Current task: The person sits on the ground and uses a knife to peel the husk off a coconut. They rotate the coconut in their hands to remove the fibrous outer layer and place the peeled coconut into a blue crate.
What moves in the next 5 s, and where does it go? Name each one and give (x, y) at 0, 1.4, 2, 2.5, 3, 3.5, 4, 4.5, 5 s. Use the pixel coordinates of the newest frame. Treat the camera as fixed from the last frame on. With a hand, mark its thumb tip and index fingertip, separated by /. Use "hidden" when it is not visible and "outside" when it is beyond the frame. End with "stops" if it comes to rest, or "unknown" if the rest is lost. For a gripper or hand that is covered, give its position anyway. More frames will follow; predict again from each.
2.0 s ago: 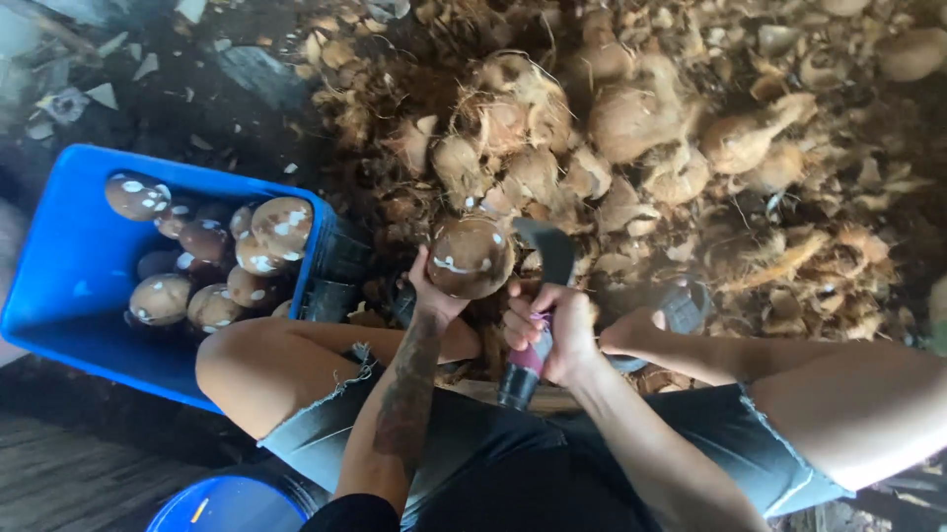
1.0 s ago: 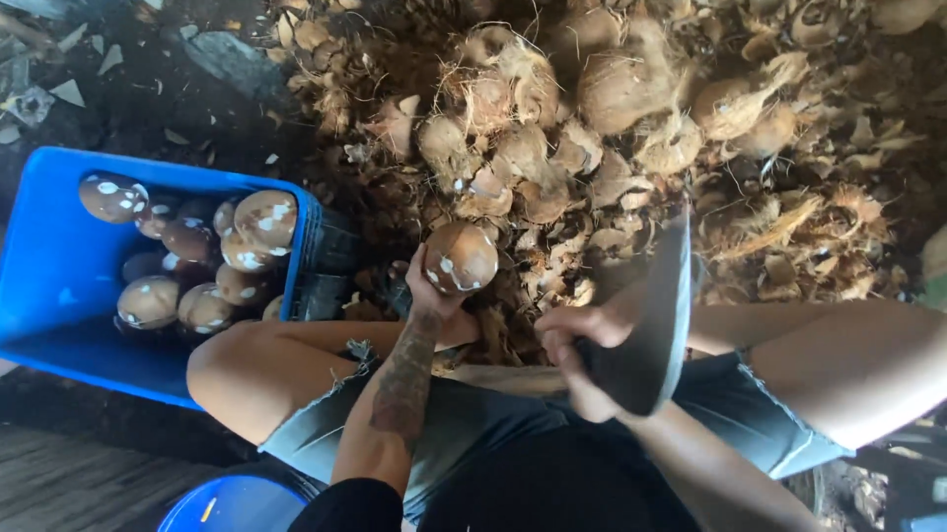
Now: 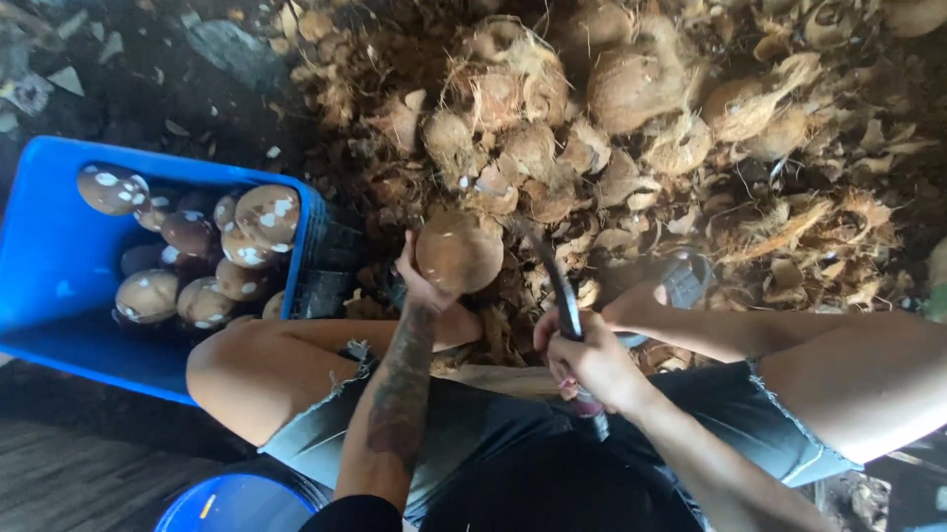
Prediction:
peeled brown coconut: (459, 253) (464, 248) (464, 241) (479, 251) (478, 240) (474, 250) (468, 249) (460, 264) (453, 253)
curved knife with purple handle: (570, 328) (562, 322) (547, 305) (544, 298) (544, 310) (567, 289) (560, 282) (553, 300) (558, 286)
left hand: (415, 237)/(439, 234) (424, 222)/(432, 226) (417, 219)/(444, 212) (450, 216)/(456, 223) (446, 211)/(459, 214) (428, 224)/(463, 219) (420, 223)/(470, 219) (405, 246)/(433, 233) (398, 241)/(458, 212)
right hand: (560, 356)/(541, 352) (541, 335)/(548, 330) (540, 324)/(542, 318) (546, 325)/(549, 305) (549, 334)/(547, 308) (555, 307)/(555, 307) (556, 309)/(558, 310) (549, 318)/(548, 314) (552, 314)/(557, 312)

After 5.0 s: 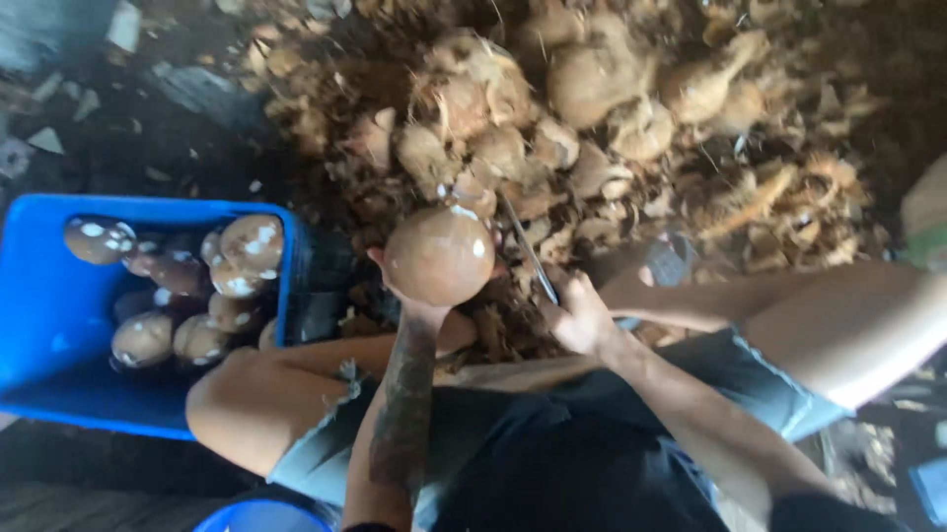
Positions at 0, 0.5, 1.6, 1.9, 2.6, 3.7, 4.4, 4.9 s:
peeled brown coconut: (440, 257) (463, 267) (464, 258) (458, 252) (456, 263) (471, 263) stops
curved knife with purple handle: (543, 281) (539, 299) (523, 302) (532, 290) (538, 287) (529, 303) (549, 282) (539, 279)
left hand: (385, 250)/(441, 218) (415, 241)/(448, 231) (415, 237)/(449, 228) (412, 234)/(445, 228) (409, 244)/(441, 239) (434, 239)/(459, 237) (426, 234)/(460, 230) (437, 220)/(459, 239)

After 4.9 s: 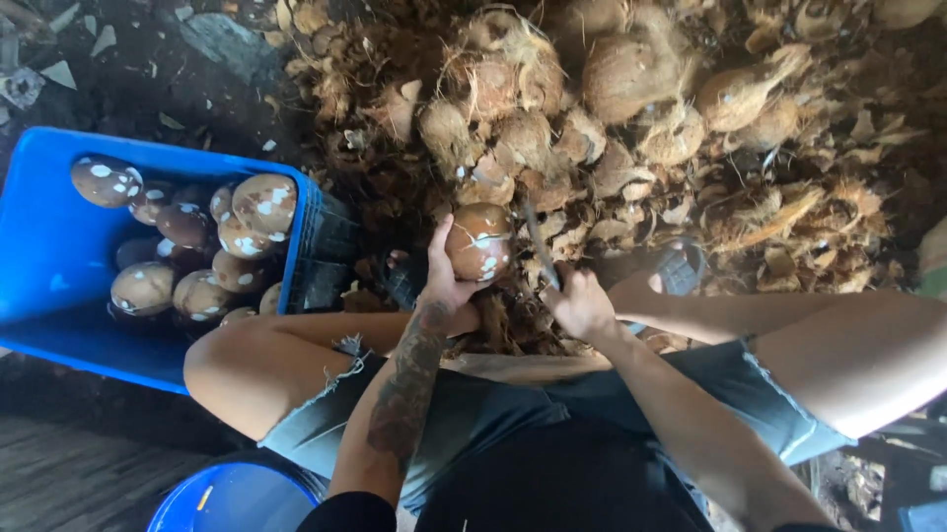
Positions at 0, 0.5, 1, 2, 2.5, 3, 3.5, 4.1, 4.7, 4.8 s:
peeled brown coconut: (479, 242) (481, 243) (478, 238) (471, 221) (471, 222) (471, 230) (463, 227) (485, 222) (534, 192) (522, 192)
curved knife with purple handle: (547, 269) (517, 288) (536, 268) (558, 272) (529, 272) (518, 281) (579, 235) (564, 247) stops
left hand: (449, 199)/(469, 221) (449, 207)/(480, 228) (446, 203)/(473, 220) (408, 202)/(456, 190) (425, 199)/(457, 201) (427, 199)/(456, 209) (420, 200)/(444, 207) (457, 185)/(463, 199) (530, 155)/(503, 161) (510, 143)/(495, 153)
right hand: (550, 293)/(554, 280) (531, 305)/(533, 286) (543, 294)/(549, 282) (553, 310)/(552, 287) (522, 291)/(538, 286) (518, 292)/(535, 287) (561, 224)/(587, 239) (554, 248)/(582, 247) (550, 148)/(560, 167) (527, 150)/(551, 157)

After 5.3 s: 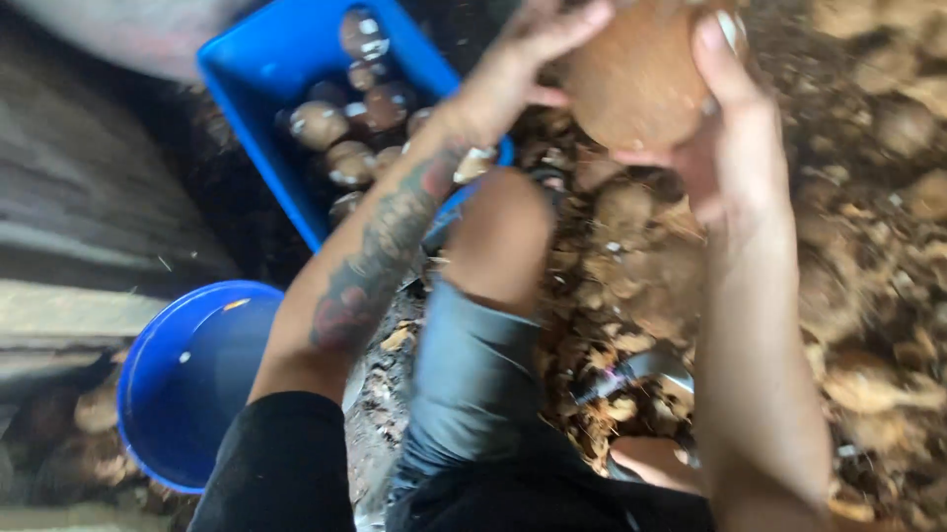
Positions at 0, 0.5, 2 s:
peeled brown coconut: (644, 74) (338, 154) (593, 163)
left hand: (587, 27)/outside (353, 141)/(334, 110) (822, 218)/(819, 185)
right hand: (706, 44)/(663, 25) (411, 97)/(421, 99) (873, 303)/outside

